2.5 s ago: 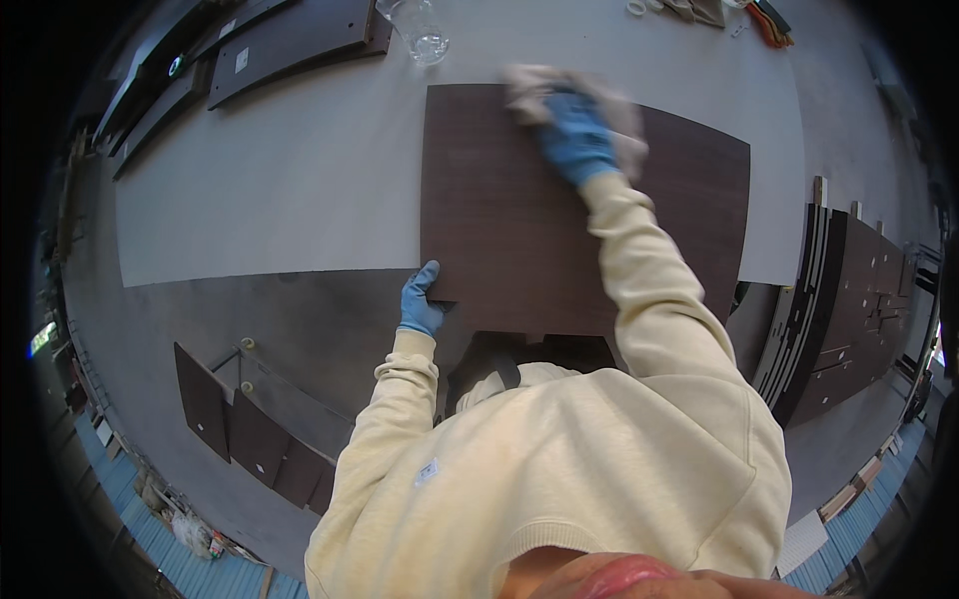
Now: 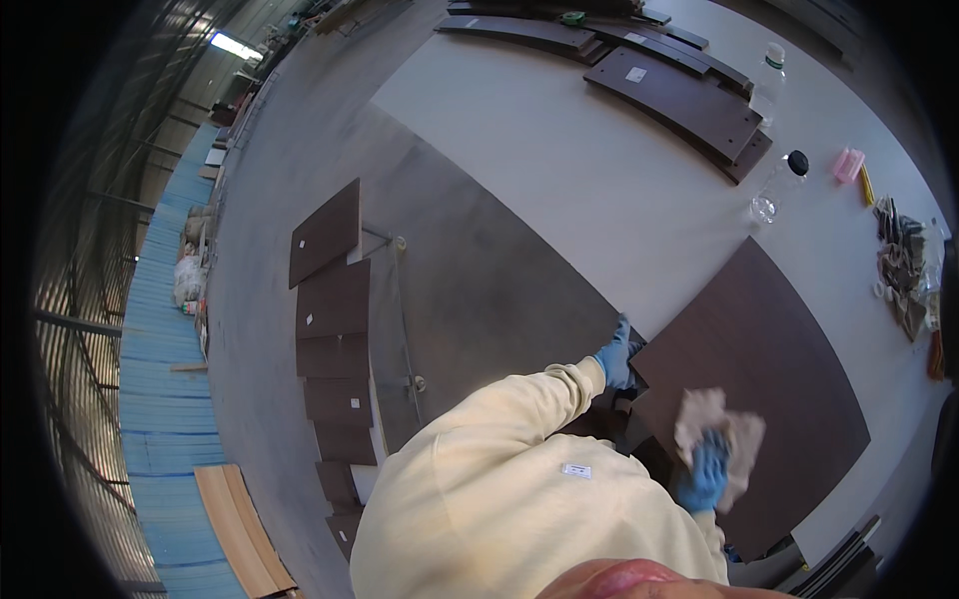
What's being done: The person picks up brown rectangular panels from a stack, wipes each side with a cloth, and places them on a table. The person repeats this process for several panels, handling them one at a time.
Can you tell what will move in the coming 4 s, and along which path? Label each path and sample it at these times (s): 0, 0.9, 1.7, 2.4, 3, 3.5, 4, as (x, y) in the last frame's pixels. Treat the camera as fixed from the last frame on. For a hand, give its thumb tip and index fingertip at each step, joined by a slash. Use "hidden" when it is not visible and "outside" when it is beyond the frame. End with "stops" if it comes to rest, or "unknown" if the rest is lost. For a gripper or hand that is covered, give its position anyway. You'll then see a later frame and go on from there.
beige wiping cloth: (719, 434) (762, 496) (720, 318) (802, 300) (712, 338) (853, 505) (860, 448)
brown panel with notched corner: (752, 392) (731, 391) (743, 399) (734, 367) (742, 364) (736, 367) (757, 385)
left hand: (623, 316)/(657, 344) (603, 294)/(629, 331) (610, 309)/(629, 323) (638, 321)/(644, 331) (623, 304)/(637, 324) (628, 306)/(626, 313) (649, 315)/(635, 327)
right hand: (689, 460)/(696, 440) (730, 501)/(747, 490) (685, 333)/(692, 311) (779, 287)/(789, 274) (703, 366)/(706, 342) (847, 458)/(858, 452) (847, 460)/(857, 453)

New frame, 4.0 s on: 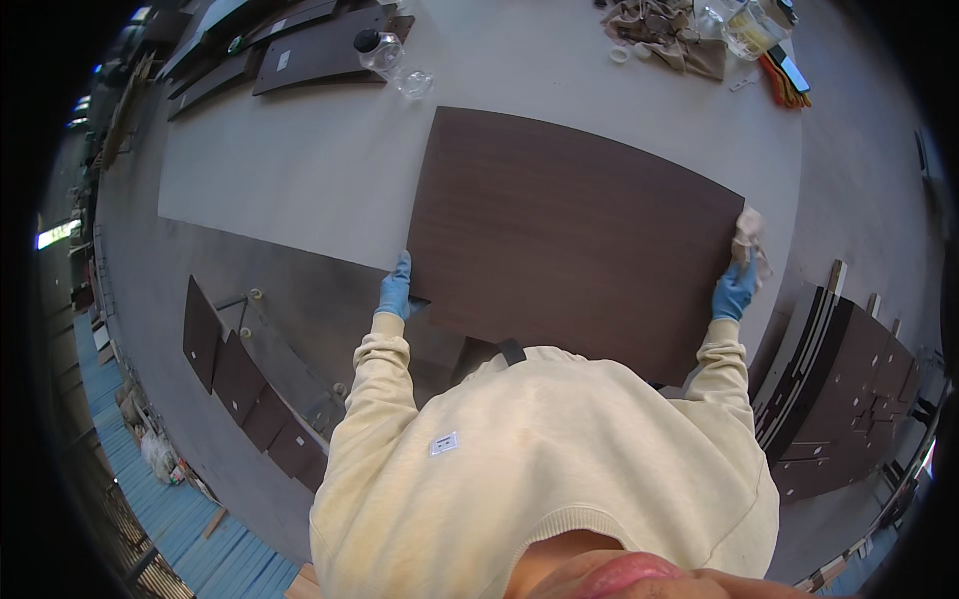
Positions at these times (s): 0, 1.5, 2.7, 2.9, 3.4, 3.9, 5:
beige wiping cloth: (749, 243) (631, 329) (369, 321) (344, 295) (318, 214) (331, 133) (194, 306)
brown panel with notched corner: (569, 240) (585, 225) stops
left hand: (405, 250)/(414, 261) (347, 305)/(370, 300) (332, 359)/(350, 355) (329, 368)/(345, 365) (332, 352)/(346, 350) (334, 390)/(346, 384) (186, 325)/(195, 320)
right hand: (739, 261)/(749, 249) (616, 361)/(615, 344) (366, 325)/(353, 309) (362, 274)/(355, 252) (325, 242)/(312, 236) (331, 132)/(334, 116) (185, 298)/(192, 303)

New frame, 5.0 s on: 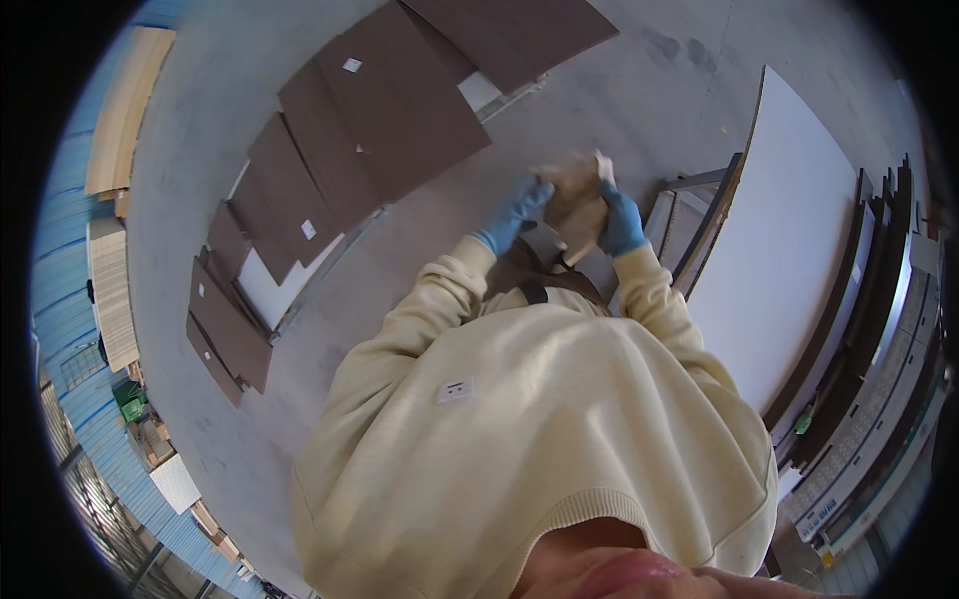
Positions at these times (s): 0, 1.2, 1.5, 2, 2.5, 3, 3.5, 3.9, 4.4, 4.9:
beige wiping cloth: (577, 198) (611, 24) (618, 34) (628, 18) (678, 24) (725, 149) (717, 240) (691, 335) (733, 404) (734, 362)
brown rectangular panel with white label: (509, 30) (495, 15) (495, 20) (502, 13) outside outside (706, 75) (725, 179) (735, 220) (727, 239)
left hand: (546, 189)/(547, 185) (461, 75)/(461, 89) (465, 57)/(462, 68) (436, 24)/(438, 49) outside/(475, 14) outside (665, 13)/(656, 22) (705, 94)/(688, 100) (731, 139)/(713, 142) (719, 185)/(700, 188)
right hand: (605, 182)/(586, 180) (604, 10)/(611, 15) (591, 14)/(601, 25) (598, 3)/(606, 13) (651, 6)/(654, 11) (731, 119)/(735, 129) (743, 210)/(740, 230) (723, 302)/(720, 308) (757, 406)/(746, 412) (715, 343)/(733, 352)

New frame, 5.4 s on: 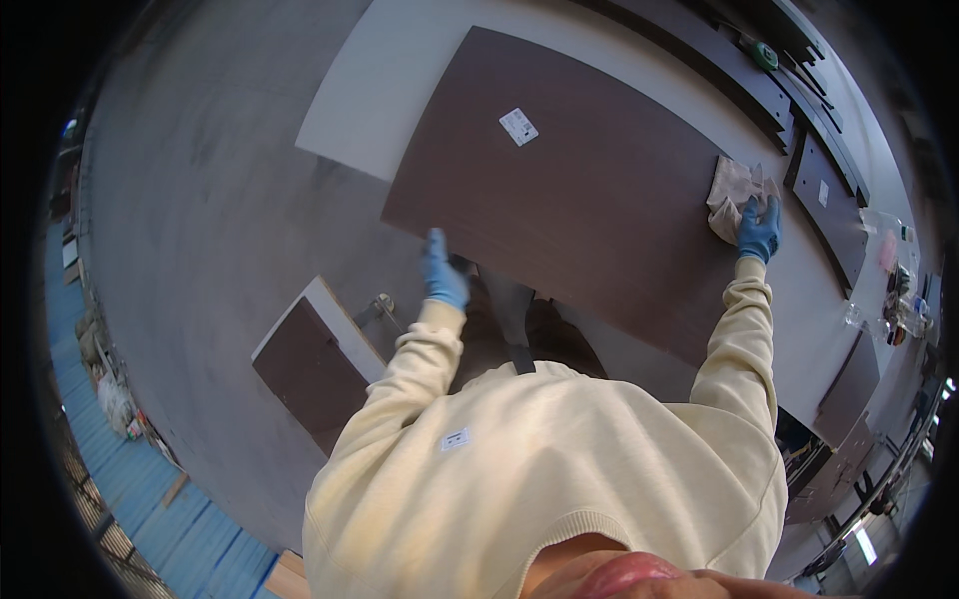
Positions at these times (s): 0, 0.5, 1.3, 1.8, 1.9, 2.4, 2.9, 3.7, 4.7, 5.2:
beige wiping cloth: (737, 196) (499, 79) (718, 289) (724, 223) (750, 250) (753, 230) (407, 163) (409, 189) (754, 362) (584, 198)
brown rectangular panel with white label: (577, 195) (572, 192) (571, 200) (563, 195) (565, 197) (568, 202) (590, 201) (590, 202) (582, 217) (582, 206)
left hand: (438, 232)/(447, 228) (397, 222)/(400, 222) (383, 216)/(394, 212) (372, 212)/(385, 211) (370, 213)/(382, 212) (380, 218)/(390, 217) (380, 209)/(405, 212) (360, 203)/(399, 211) (375, 201)/(391, 203) (365, 200)/(414, 208)
right hand: (743, 194)/(769, 191) (498, 76)/(534, 50) (716, 289)/(734, 292) (717, 231)/(743, 223) (743, 241)/(766, 246) (747, 216)/(775, 229) (403, 188)/(404, 142) (413, 217)/(422, 180) (756, 370)/(764, 365) (548, 222)/(590, 189)

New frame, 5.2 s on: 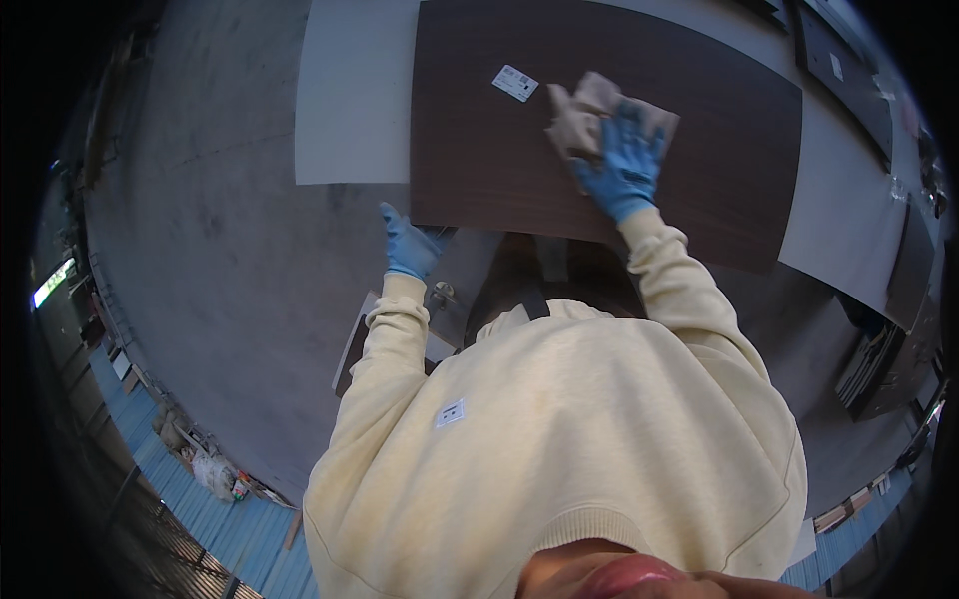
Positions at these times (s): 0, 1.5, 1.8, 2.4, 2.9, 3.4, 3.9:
beige wiping cloth: (602, 124) (334, 259) (359, 89) (544, 104) (454, 27) (351, 164) (785, 290)
brown rectangular panel with white label: (602, 132) (564, 113) (574, 110) (593, 126) (596, 122) (610, 118) (614, 127)
left hand: (380, 204)/(432, 191) (422, 224)/(454, 214) (425, 228)/(455, 222) (409, 228)/(449, 215) (421, 234)/(453, 218) (425, 225)/(467, 213) (419, 198)/(459, 194)
right hand: (575, 160)/(605, 114) (340, 225)/(319, 223) (376, 123)/(352, 109) (537, 142)/(533, 119) (457, 40)/(447, 24) (392, 166)/(366, 151) (781, 287)/(791, 274)

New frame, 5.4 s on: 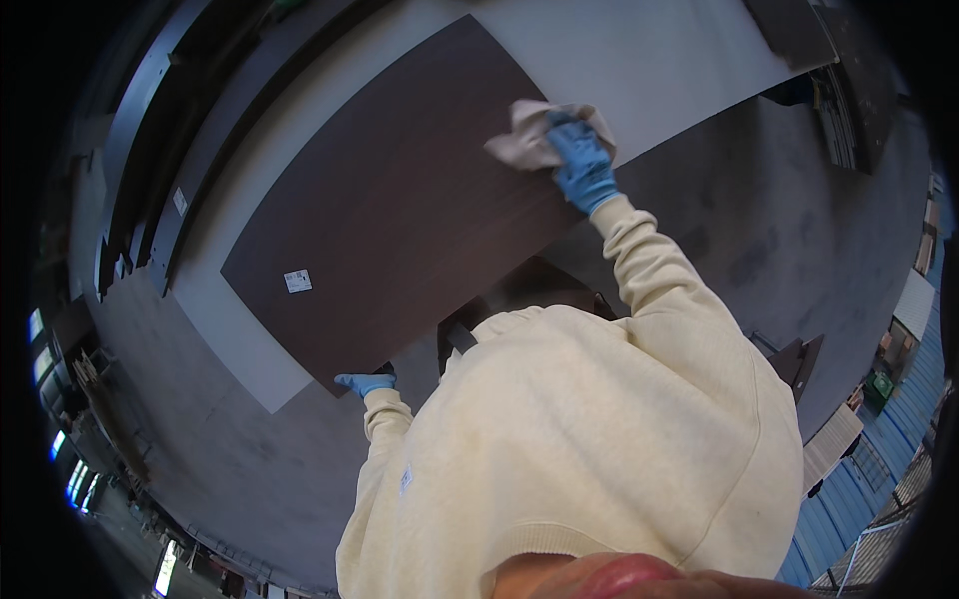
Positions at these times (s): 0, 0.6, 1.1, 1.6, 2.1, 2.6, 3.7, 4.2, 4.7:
beige wiping cloth: (545, 135) (493, 104) (516, 71) (360, 127) (298, 72) hidden (423, 230) (563, 221) (326, 230)
brown rectangular panel with white label: (408, 207) (411, 205) (405, 210) (408, 246) (372, 228) (292, 188) (294, 357) (403, 265) (409, 249)
left hand: (335, 375)/(353, 350) (333, 370)/(348, 342) (365, 364)/(387, 331) (395, 378)/(405, 348) (374, 359)/(376, 326) (277, 243)/(282, 213) (252, 466)/(252, 390) (364, 386)/(372, 364) (378, 372)/(391, 351)
right hand: (562, 162)/(553, 141) (518, 129)/(504, 102) (549, 87)/(533, 59) (372, 119)/(357, 109) (300, 92)/(312, 65) (162, 76)/(166, 24) (464, 222)/(454, 176) (572, 222)/(576, 193) (326, 259)/(311, 233)

